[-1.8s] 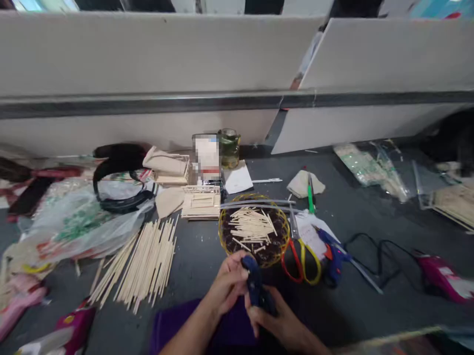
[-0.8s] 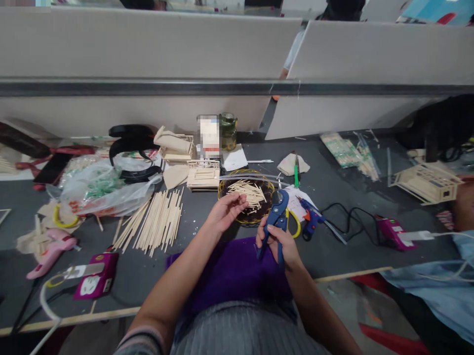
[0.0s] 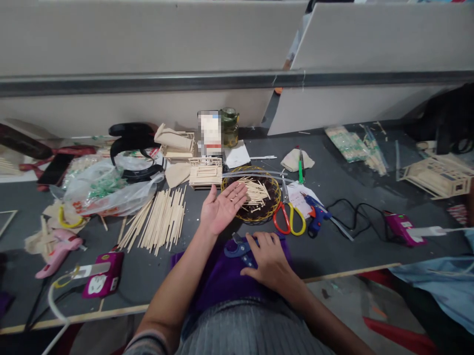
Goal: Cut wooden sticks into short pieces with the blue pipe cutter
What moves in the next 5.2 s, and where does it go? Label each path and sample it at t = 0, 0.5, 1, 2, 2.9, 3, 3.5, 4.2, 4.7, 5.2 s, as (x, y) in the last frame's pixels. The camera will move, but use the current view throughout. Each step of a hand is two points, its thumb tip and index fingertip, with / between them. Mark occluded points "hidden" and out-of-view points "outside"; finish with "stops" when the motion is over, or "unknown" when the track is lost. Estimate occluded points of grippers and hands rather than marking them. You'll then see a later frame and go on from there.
short wooden stick: (232, 199) (236, 205) (245, 205) (244, 204) (250, 198) (252, 197) (241, 198) (241, 199) (244, 200) (236, 194)
left hand: (216, 182)/(237, 180) (224, 191)/(245, 189) (232, 194)/(240, 192) (246, 202)/(244, 205) (255, 199)/(251, 200) (255, 200)/(250, 201) (247, 198)/(241, 199) (243, 198)/(240, 196) (246, 200)/(240, 193) (239, 196)/(234, 189)
right hand: (241, 270)/(245, 236) (240, 207)/(237, 209) (246, 200)/(250, 204) (246, 201)/(246, 204) (256, 198)/(251, 200) (258, 197)/(253, 199) (267, 196)/(264, 198) (260, 201)/(257, 206) (264, 199)/(261, 200) (267, 186)/(265, 188)

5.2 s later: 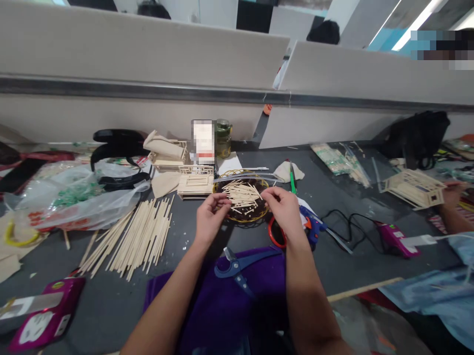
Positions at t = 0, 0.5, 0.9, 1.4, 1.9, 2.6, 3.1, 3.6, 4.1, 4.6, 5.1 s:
blue pipe cutter: (238, 268) (238, 268) (238, 268) (238, 268) (238, 268) (250, 239) (235, 218) (234, 224) (235, 227) (240, 232) (241, 230)
short wooden stick: (229, 203) (216, 197) (216, 198) (236, 204) (215, 210) (210, 207) (214, 212) (215, 216) (216, 217) (228, 218) (231, 216)
left hand: (233, 205)/(228, 197) (218, 197)/(215, 197) (218, 198)/(216, 197) (234, 207)/(237, 202) (217, 207)/(213, 211) (212, 203)/(213, 206) (220, 210)/(220, 212) (222, 212)/(225, 218) (222, 214)/(227, 221) (230, 217)/(233, 225) (234, 214)/(235, 221)
right hand: (262, 193)/(259, 197) (252, 209)/(249, 214) (251, 205)/(248, 212) (236, 200)/(238, 198) (249, 279)/(245, 244) (257, 254)/(247, 228) (242, 229)/(237, 209) (240, 231)/(235, 211) (240, 232)/(233, 216) (239, 240)/(237, 235) (240, 238)/(238, 234)

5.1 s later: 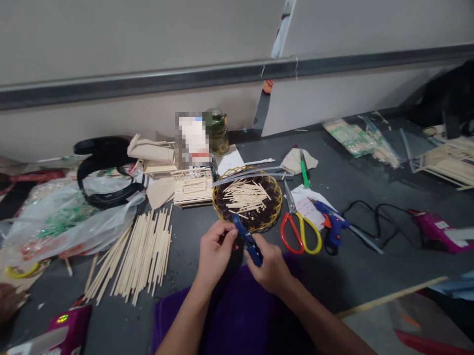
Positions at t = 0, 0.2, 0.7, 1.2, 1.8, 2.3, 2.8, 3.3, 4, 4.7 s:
blue pipe cutter: (249, 242) (250, 242) (265, 247) (253, 250) (250, 250) (252, 250) (251, 248) (254, 257) (258, 248) (250, 252)
short wooden stick: (235, 231) (236, 232) (237, 237) (238, 242) (238, 240) (239, 240) (238, 239) (232, 231) (237, 241) (229, 248)
left hand: (238, 229)/(240, 236) (239, 229)/(241, 235) (244, 239)/(248, 234) (240, 242)/(243, 244) (239, 237)/(240, 247) (240, 237)/(242, 247) (241, 237)/(242, 245) (235, 230)/(234, 230) (242, 243)/(240, 238) (239, 245)/(241, 249)
right hand: (248, 252)/(245, 247) (249, 251)/(246, 246) (258, 255)/(257, 253) (252, 262)/(247, 249) (250, 258)/(252, 262) (252, 259)/(251, 260) (251, 254)/(253, 262) (253, 276)/(248, 259) (261, 257)/(263, 235) (256, 257)/(255, 234)

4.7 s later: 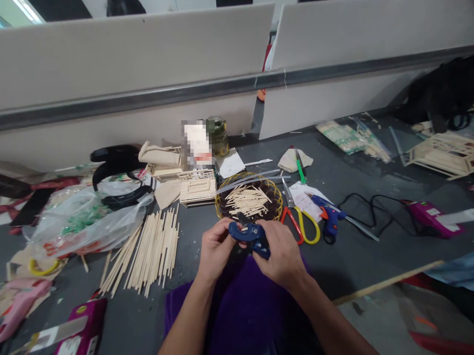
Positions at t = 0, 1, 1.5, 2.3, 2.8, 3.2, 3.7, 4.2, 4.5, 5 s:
blue pipe cutter: (252, 238) (256, 241) (254, 240) (258, 242) (259, 247) (260, 253) (260, 256) (268, 249) (274, 248) (257, 248)
short wooden stick: (233, 234) (242, 231) (241, 230) (244, 234) (243, 235) (243, 230) (241, 229) (244, 228) (244, 227) (242, 238)
left hand: (241, 231)/(243, 234) (249, 229)/(245, 234) (247, 227)/(244, 233) (251, 231)/(246, 235) (248, 229)/(246, 238) (244, 227)/(246, 237) (240, 228)/(243, 238) (242, 226)/(245, 228) (244, 224)/(245, 226) (245, 237)/(247, 241)
right hand: (257, 244)/(256, 223) (256, 250)/(254, 250) (254, 248)/(252, 249) (256, 252)/(256, 249) (257, 252)/(258, 255) (261, 260)/(258, 256) (263, 267)/(260, 261) (266, 257)/(261, 247) (270, 257)/(267, 237) (263, 258)/(262, 231)

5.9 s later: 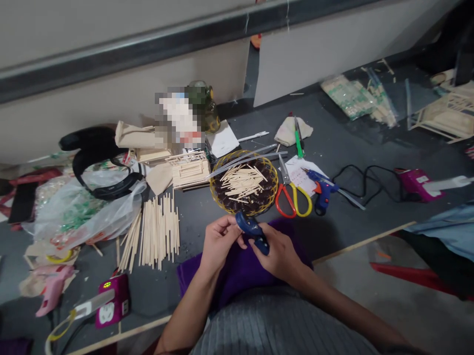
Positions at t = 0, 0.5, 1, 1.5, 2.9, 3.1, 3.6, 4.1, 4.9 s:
blue pipe cutter: (253, 234) (253, 227) (254, 229) (254, 230) (254, 230) (254, 231) (255, 232) (256, 236) (268, 225)
short wooden stick: (239, 229) (241, 218) (239, 216) (239, 216) (240, 221) (239, 218) stops
left hand: (246, 223)/(243, 229) (244, 212)/(244, 220) (240, 212)/(243, 217) (240, 212)/(243, 219) (239, 221)/(244, 226) (238, 218)/(245, 220) (239, 218)/(245, 215) (238, 216)/(246, 212) (239, 215)/(243, 223)
right hand: (255, 240)/(253, 236) (254, 233)/(255, 235) (255, 236)/(254, 234) (255, 236)/(253, 233) (256, 238)/(256, 236) (257, 239)/(255, 236) (258, 243)/(254, 236) (258, 245)/(256, 240) (262, 233)/(259, 231)

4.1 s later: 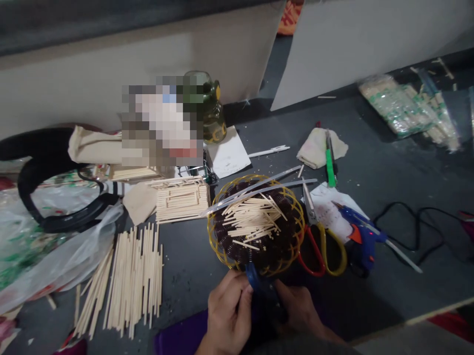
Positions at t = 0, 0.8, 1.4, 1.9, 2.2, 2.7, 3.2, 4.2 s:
blue pipe cutter: (266, 292) (293, 304) (271, 306) (297, 319) (302, 310) (291, 309) (269, 310) (271, 314)
short wooden stick: (250, 286) (254, 288) (253, 307) (254, 310) (249, 303) (249, 301) (247, 326) (250, 334)
left hand: (247, 285)/(260, 283) (250, 290)/(255, 297) (254, 315)/(257, 326) (249, 317)/(254, 317) (245, 308)/(250, 308) (246, 307)/(248, 303) (254, 326)/(257, 322) (249, 326)/(266, 328)
right hand: (269, 309)/(266, 300) (284, 319)/(278, 310) (282, 320)/(276, 297) (289, 326)/(290, 308) (287, 328)/(288, 323) (280, 326)/(279, 318) (279, 321)/(279, 296) (277, 324)/(272, 304)

